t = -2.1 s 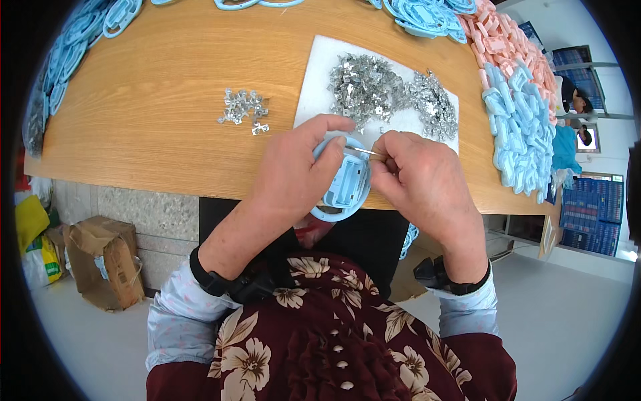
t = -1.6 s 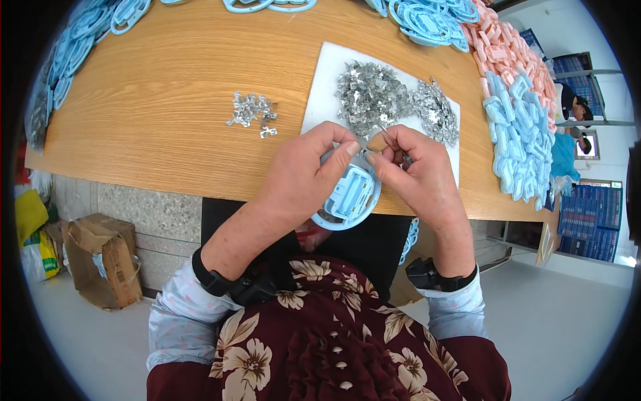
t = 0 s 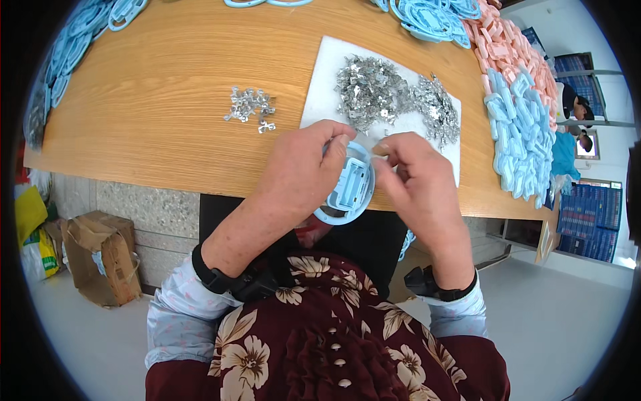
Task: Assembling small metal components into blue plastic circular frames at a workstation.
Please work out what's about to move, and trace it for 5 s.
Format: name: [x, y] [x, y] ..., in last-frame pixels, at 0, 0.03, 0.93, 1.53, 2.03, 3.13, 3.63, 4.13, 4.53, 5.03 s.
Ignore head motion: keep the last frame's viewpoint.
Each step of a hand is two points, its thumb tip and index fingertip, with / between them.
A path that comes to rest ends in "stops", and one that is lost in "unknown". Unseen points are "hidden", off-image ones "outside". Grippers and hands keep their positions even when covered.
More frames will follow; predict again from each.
blue plastic circular frame: [347, 183] [346, 183] [350, 202] [321, 190] [323, 192] [345, 199] [342, 199] [324, 165] stops
small screwdriver: [383, 155] [399, 148] [410, 162] [383, 152] [397, 151] [447, 153] [413, 139] [392, 155] [357, 134] [330, 170]
small metal clip: hidden hidden hidden hidden hidden [420, 138] [375, 151] [351, 144] hidden hidden
left hand: [344, 139]/[344, 135] [344, 138]/[345, 136] [336, 180]/[357, 150] [327, 154]/[351, 176] [302, 169]/[310, 138] [356, 139]/[361, 145] [369, 152]/[366, 153] [316, 118]/[321, 118] stops
right hand: [376, 164]/[384, 150] [378, 162]/[386, 148] [379, 168]/[367, 176] [345, 177]/[344, 165] [350, 168]/[347, 144] [427, 142]/[424, 141] [381, 158]/[382, 148] [357, 153]/[360, 143] [345, 153]/[353, 144] [339, 175]/[339, 155]

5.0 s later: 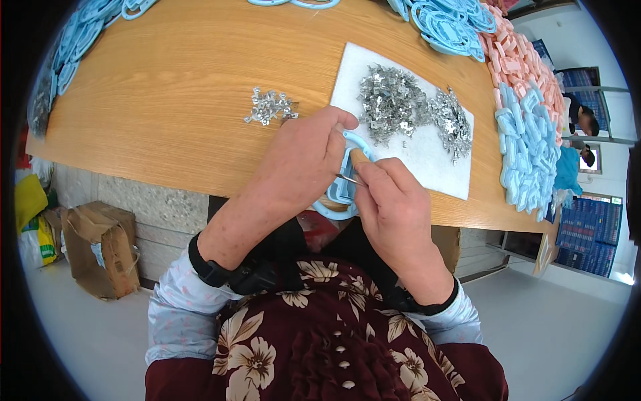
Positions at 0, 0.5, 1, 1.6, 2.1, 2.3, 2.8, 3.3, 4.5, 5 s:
blue plastic circular frame: [344, 175] [346, 176] [347, 176] [349, 176] [348, 175] [350, 176] [350, 175] [344, 174] [354, 177] [393, 183]
small screwdriver: [350, 179] hidden hidden hidden [363, 158] [368, 159] [366, 158] hidden [397, 174] [368, 161]
left hand: [339, 124]/[345, 125] [338, 122]/[346, 124] [339, 124]/[344, 126] [340, 124]/[345, 126] [340, 124]/[345, 126] [342, 124]/[347, 126] [341, 124]/[346, 126] [336, 124]/[342, 126] [356, 153]/[382, 159] [364, 178]/[370, 145]
right hand: [358, 185]/[360, 165] [387, 184]/[375, 158] [390, 186]/[379, 157] [397, 182]/[383, 160] [394, 179]/[395, 175] [392, 173]/[392, 172] [395, 171]/[395, 170] [391, 174]/[386, 171] [375, 174]/[389, 164] [422, 213]/[422, 184]

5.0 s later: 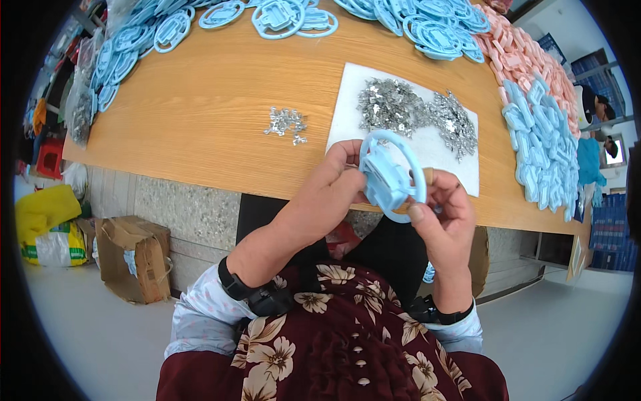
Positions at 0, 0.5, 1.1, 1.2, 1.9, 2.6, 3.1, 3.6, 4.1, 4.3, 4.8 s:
blue plastic circular frame: [391, 176] [294, 205] [301, 202] [308, 199] [343, 176] [345, 169] [348, 172] [347, 172] [348, 172] [348, 172] [366, 193]
small screwdriver: [368, 159] [337, 148] [348, 148] [354, 150] [400, 161] [393, 163] [378, 152] [374, 171] [381, 162] [394, 149] [399, 157]
small metal clip: hidden hidden [315, 145] [320, 144] [371, 158] [372, 155] hidden hidden hidden hidden hidden
left hand: [365, 174]/[372, 147] [293, 184]/[299, 176] [306, 155]/[313, 162] [315, 152]/[320, 160] [335, 136]/[343, 134] [340, 159]/[336, 137] [344, 163]/[338, 141] [344, 159]/[337, 141] [343, 158]/[336, 142] [341, 157]/[343, 139] [356, 168]/[367, 143]
right hand: [417, 199]/[416, 173] [323, 153]/[331, 147] [326, 155]/[330, 142] [331, 158]/[336, 146] [379, 166]/[383, 163] [376, 165]/[380, 161] [376, 164]/[372, 147] [379, 172]/[373, 143] [386, 169]/[384, 150] [390, 161]/[388, 150] [391, 169]/[380, 166]

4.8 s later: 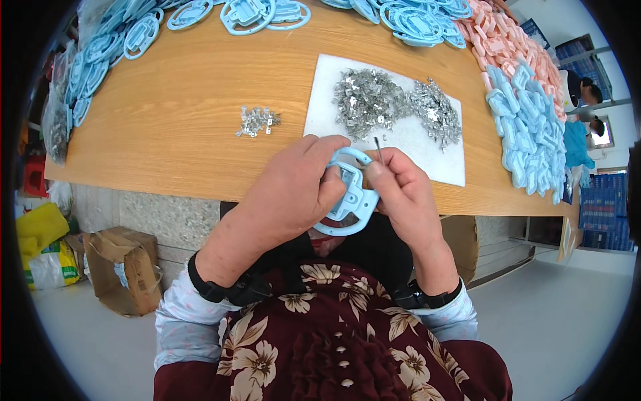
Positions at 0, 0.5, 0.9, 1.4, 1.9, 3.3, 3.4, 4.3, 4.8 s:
blue plastic circular frame: [347, 192] [318, 176] [313, 168] [315, 165] [319, 176] hidden hidden hidden hidden
blue plastic circular frame: hidden hidden hidden hidden hidden [333, 75] [372, 151] [336, 181] [339, 190]
small screwdriver: [380, 152] [384, 157] [357, 160] [336, 148] [406, 159] hidden hidden [420, 140] [397, 140]
left hand: [334, 167]/[344, 140] [328, 147]/[356, 162] [318, 144]/[349, 147] [324, 147]/[344, 132] [335, 157]/[370, 164] [319, 85]/[358, 5] [339, 171]/[397, 83] [326, 147]/[343, 139] [333, 157]/[350, 159]
right hand: [372, 166]/[360, 163] [351, 169]/[355, 144] [360, 170]/[360, 152] [351, 178]/[343, 154] [382, 171]/[383, 150] [428, 171]/[413, 155] [384, 160]/[367, 150] [412, 146]/[412, 134] [388, 147]/[391, 140]

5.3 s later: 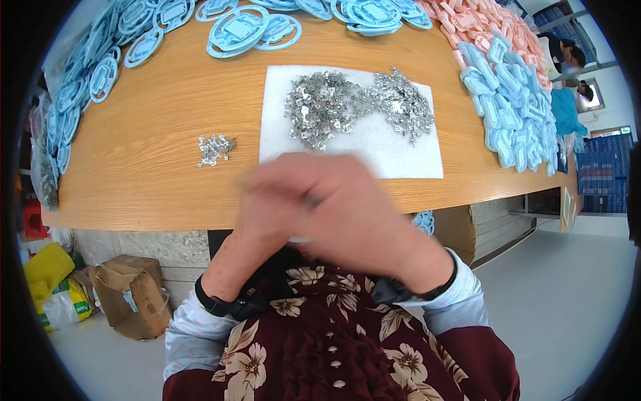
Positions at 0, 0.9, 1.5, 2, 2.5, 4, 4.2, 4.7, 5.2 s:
blue plastic circular frame: [299, 240] [314, 210] [313, 207] [315, 204] [316, 205] [327, 179] stops
small screwdriver: [309, 202] [348, 145] [351, 151] [354, 157] [357, 148] [382, 174] stops
small metal clip: hidden hidden [326, 142] [329, 160] [332, 164] [356, 169] [353, 168] [357, 169] [358, 172]
left hand: [304, 176]/[317, 171] [309, 172]/[318, 170] [302, 166]/[315, 168] [324, 166]/[321, 169] [322, 168]/[322, 167] [325, 175]/[319, 147] [327, 174]/[321, 148] [322, 176]/[319, 146] [321, 174]/[319, 145]
right hand: [258, 207]/[255, 186] [341, 151]/[342, 139] [343, 148]/[339, 138] [341, 165]/[343, 151] [341, 163]/[340, 163] [363, 174]/[367, 163] [360, 173]/[365, 162] [363, 175]/[369, 166] [364, 178]/[368, 166]

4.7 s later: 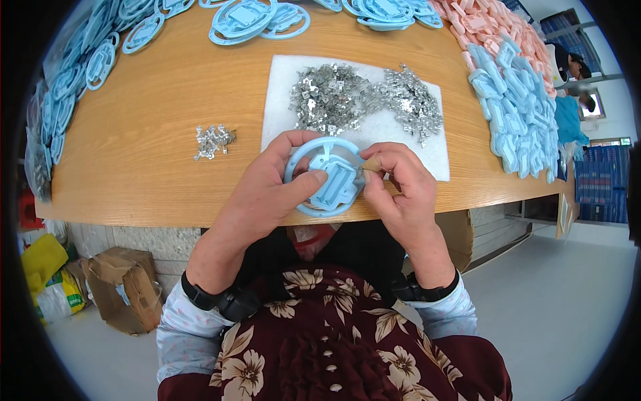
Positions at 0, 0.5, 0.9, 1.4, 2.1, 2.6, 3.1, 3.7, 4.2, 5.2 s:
blue plastic circular frame: [325, 176] [326, 177] [325, 177] [322, 147] [328, 182] [325, 176] [327, 178] [328, 199] [329, 207] [308, 185]
small screwdriver: [386, 175] [388, 174] [386, 173] [384, 172] [410, 171] [383, 169] [356, 185] [392, 171] [407, 178] [428, 141]
small metal clip: [360, 168] [361, 171] [354, 166] [354, 194] [377, 179] [354, 166] hidden hidden hidden hidden
left hand: [323, 175]/[319, 142] [322, 172]/[319, 142] [323, 170]/[320, 142] [304, 144]/[301, 113] [326, 180]/[325, 150] [325, 173]/[316, 140] [329, 172]/[317, 141] [325, 192]/[329, 147] [317, 197]/[324, 162] [304, 178]/[305, 144]
right hand: [366, 175]/[372, 166] [367, 178]/[372, 165] [361, 173]/[365, 158] [357, 199]/[356, 195] [386, 183]/[378, 162] [359, 173]/[363, 159] [363, 187]/[357, 166] [361, 183]/[348, 186] [365, 196]/[341, 176] [412, 143]/[415, 132]

